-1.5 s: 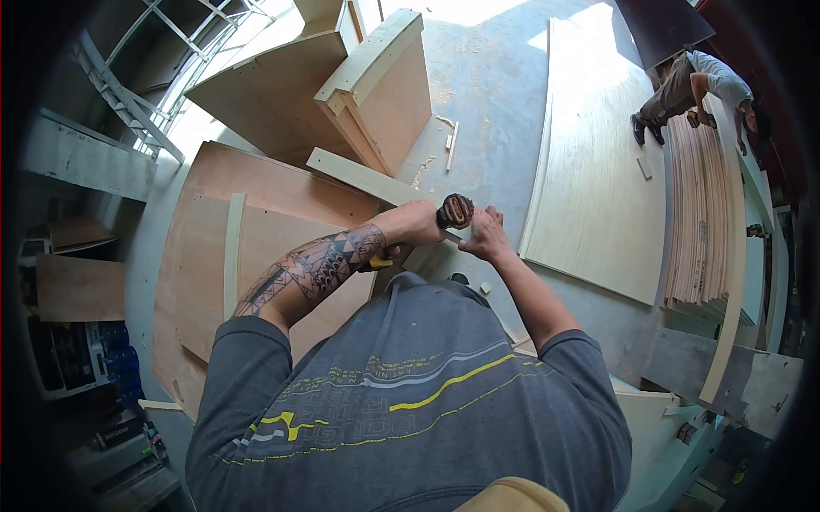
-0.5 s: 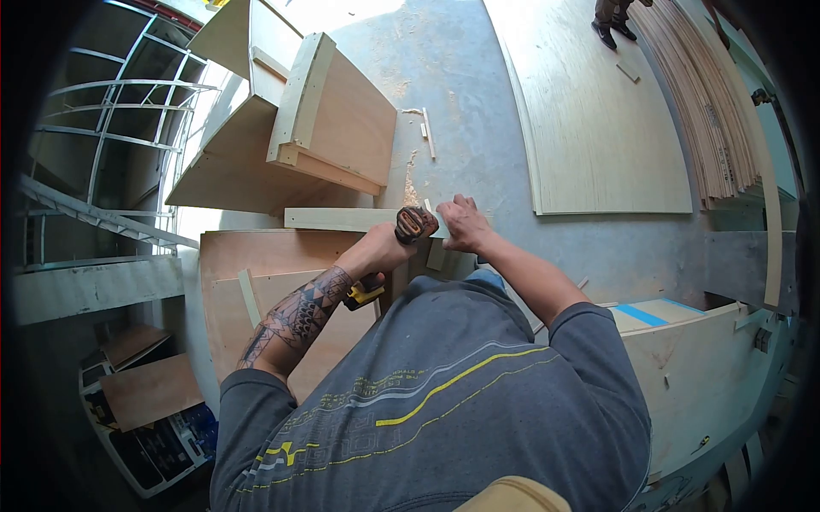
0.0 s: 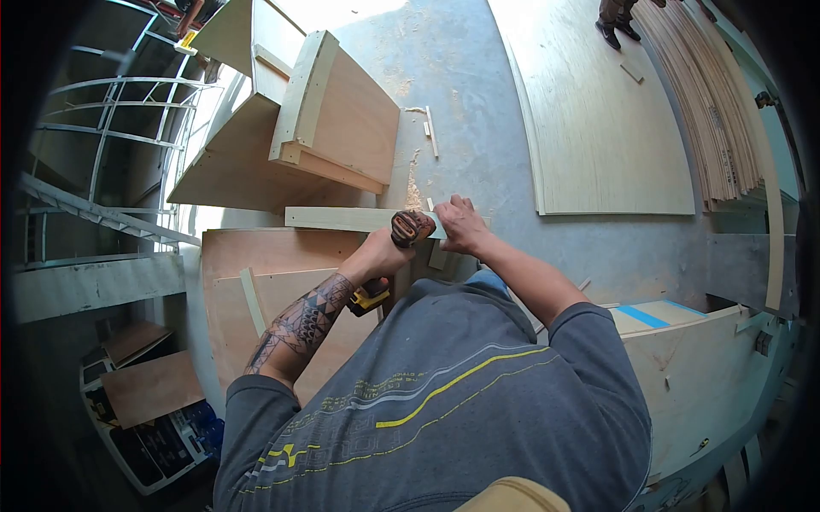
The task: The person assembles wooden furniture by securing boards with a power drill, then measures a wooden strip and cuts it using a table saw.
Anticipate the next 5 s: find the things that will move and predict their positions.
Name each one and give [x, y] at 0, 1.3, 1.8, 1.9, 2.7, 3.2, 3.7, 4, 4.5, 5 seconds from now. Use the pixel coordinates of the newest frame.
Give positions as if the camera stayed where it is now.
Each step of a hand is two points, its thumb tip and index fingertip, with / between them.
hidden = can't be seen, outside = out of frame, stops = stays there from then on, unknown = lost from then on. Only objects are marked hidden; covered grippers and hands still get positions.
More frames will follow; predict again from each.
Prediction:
orange and yellow cordless drill: [405, 236] [299, 294] [314, 274] [313, 272] [317, 251] [314, 241] [322, 240] [324, 239] [314, 273] [324, 355]
wooden strip screwed to a plywood board: [378, 220] [357, 216] [357, 216] [357, 216] [357, 216] [356, 215] [368, 222] [368, 222] [357, 190] [303, 192]
left hand: [411, 251]/[406, 246] [326, 296]/[326, 287] [339, 279]/[336, 271] [340, 276]/[336, 267] [339, 259]/[338, 261] [335, 251]/[334, 258] [340, 250]/[341, 259] [346, 250]/[347, 257] [339, 275]/[337, 273] [342, 346]/[342, 348]
right hand: [447, 241]/[443, 217] [349, 233]/[352, 229] [343, 221]/[339, 225] [344, 222]/[340, 226] [350, 226]/[343, 230] [352, 232]/[359, 222] [391, 235]/[381, 213] [391, 237]/[381, 213] [375, 200]/[374, 181] [320, 203]/[317, 186]

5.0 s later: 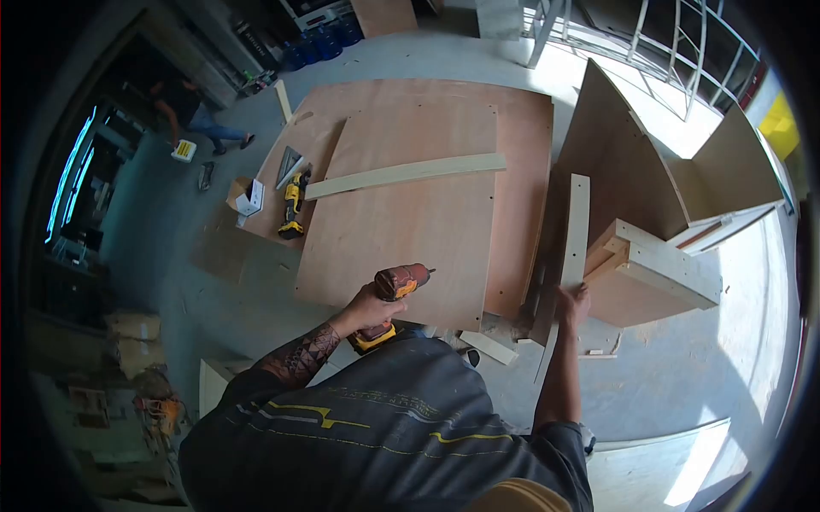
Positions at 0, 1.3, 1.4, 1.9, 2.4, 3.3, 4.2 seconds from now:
orange and yellow cordless drill: [396, 291] [240, 200] stops
wooden strip screwed to a plywood board: [574, 259] [518, 252] stops
long pale wooden strip: [407, 172] [393, 186] [394, 188] [450, 334] [424, 370] [411, 472] [397, 455]
plywood panel with screw holes: [404, 215] [404, 215] [404, 215] [420, 218] [411, 255] [424, 339] [387, 353]
left hand: [403, 305]/[401, 296] [251, 204]/[244, 205] [262, 231]/[259, 238] [318, 271]/[326, 276] [316, 313]/[333, 322] [367, 233]/[368, 215] [273, 357]/[293, 333]
right hand: [558, 286]/[575, 283] [396, 193]/[399, 170] [385, 198]/[401, 181] [399, 342]/[405, 355] [374, 356]/[386, 361] [384, 461]/[387, 464] [398, 447]/[401, 446]

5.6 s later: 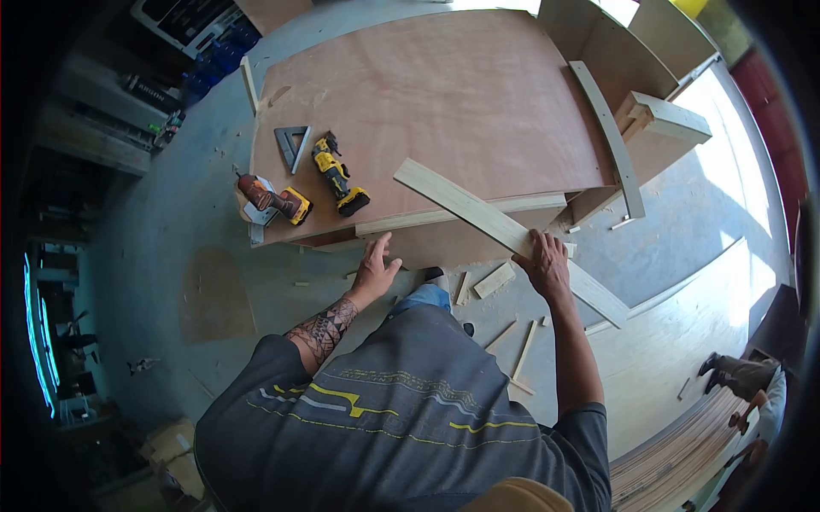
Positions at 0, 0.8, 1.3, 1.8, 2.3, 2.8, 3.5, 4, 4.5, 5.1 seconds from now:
long pale wooden strip: [515, 237] [457, 204] [463, 206] [459, 206] [452, 207] stops
left hand: [399, 262]/[389, 235] [362, 234]/[355, 226] [360, 236]/[354, 226] [361, 236]/[355, 230] [358, 236]/[355, 233] [358, 237]/[353, 234] [244, 206]/[224, 197] [246, 213]/[244, 205] [239, 212]/[237, 204] [254, 211]/[253, 208]
right hand: [517, 258]/[535, 230] [478, 217]/[471, 190] [482, 217]/[474, 192] [480, 219]/[468, 189] [470, 221]/[461, 193] [471, 222]/[460, 195] [461, 222]/[455, 172] [476, 216]/[483, 174] [485, 205]/[490, 169] [474, 193]/[477, 161]

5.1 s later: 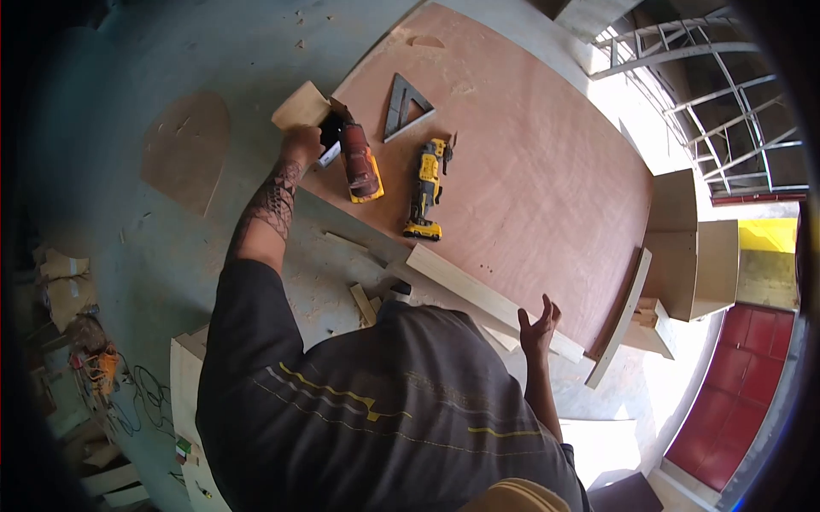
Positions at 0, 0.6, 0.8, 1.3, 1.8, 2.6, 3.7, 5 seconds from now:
left hand: [316, 145]/[316, 139] [319, 138]/[319, 139] [318, 139]/[319, 140] [318, 139]/[317, 140] [317, 136]/[315, 135] [404, 273]/[399, 263] [407, 267]/[401, 262] [363, 226]/[343, 210]
right hand: [522, 312]/[547, 295] [508, 322]/[522, 308] [491, 324]/[510, 292] [491, 318]/[498, 290] [491, 319]/[499, 290] [455, 270]/[458, 282] [461, 301]/[470, 276] [486, 286]/[484, 284]

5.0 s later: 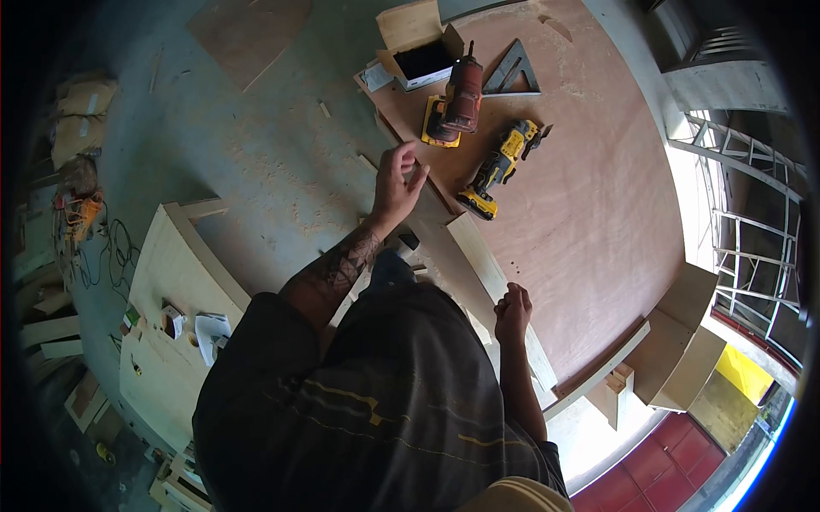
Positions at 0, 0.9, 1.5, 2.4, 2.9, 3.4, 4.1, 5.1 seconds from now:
orange and yellow cordless drill: [457, 101] [417, 210] [448, 222] [473, 231] [473, 228] [475, 227] [473, 224] [456, 223]
left hand: [425, 169]/[412, 144] [439, 227]/[432, 210] [459, 250]/[442, 239] [478, 259]/[461, 242] [478, 256]/[461, 237] [482, 257]/[466, 234] [477, 254]/[464, 234] [461, 248]/[458, 227]
right hand: [511, 286]/[508, 282] [481, 245]/[483, 241] [476, 241]/[476, 236] [476, 243]/[474, 237] [461, 251]/[480, 233] stops

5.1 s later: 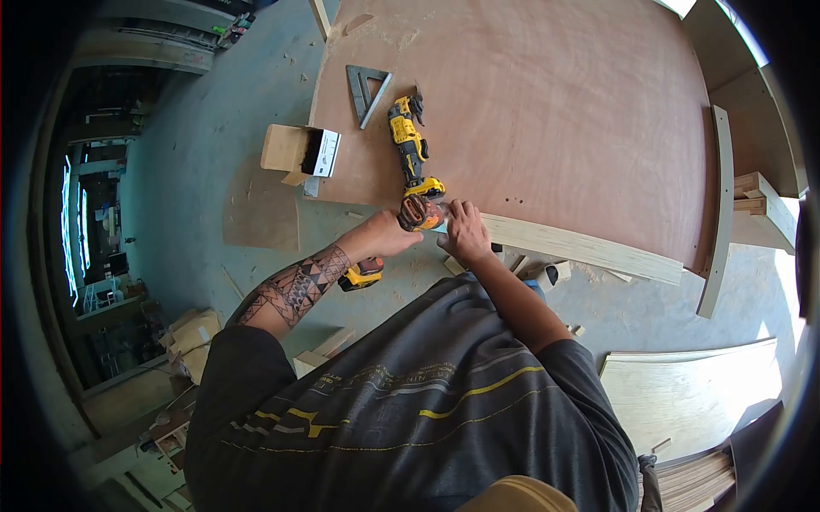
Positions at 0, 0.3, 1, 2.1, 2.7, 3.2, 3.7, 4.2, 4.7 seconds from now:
orange and yellow cordless drill: [409, 223] [408, 225] [425, 224] [633, 279] [634, 273] [641, 268] [645, 262] [650, 261] [644, 258]
long pale wooden strip: [561, 243] [561, 242] [570, 242] [570, 242] [571, 242] [572, 240] [575, 238] stops
left hand: [417, 238]/[413, 224] [421, 238]/[409, 242] [444, 236]/[436, 242] [643, 297]/[633, 292] [641, 292]/[626, 286] [644, 288]/[629, 281] [645, 281]/[633, 276] [650, 280]/[638, 273] [647, 279]/[631, 267]
right hand: [444, 238]/[448, 209] [446, 235]/[446, 209] [535, 233]/[539, 219] [651, 293]/[669, 279] [650, 285]/[657, 274] stops

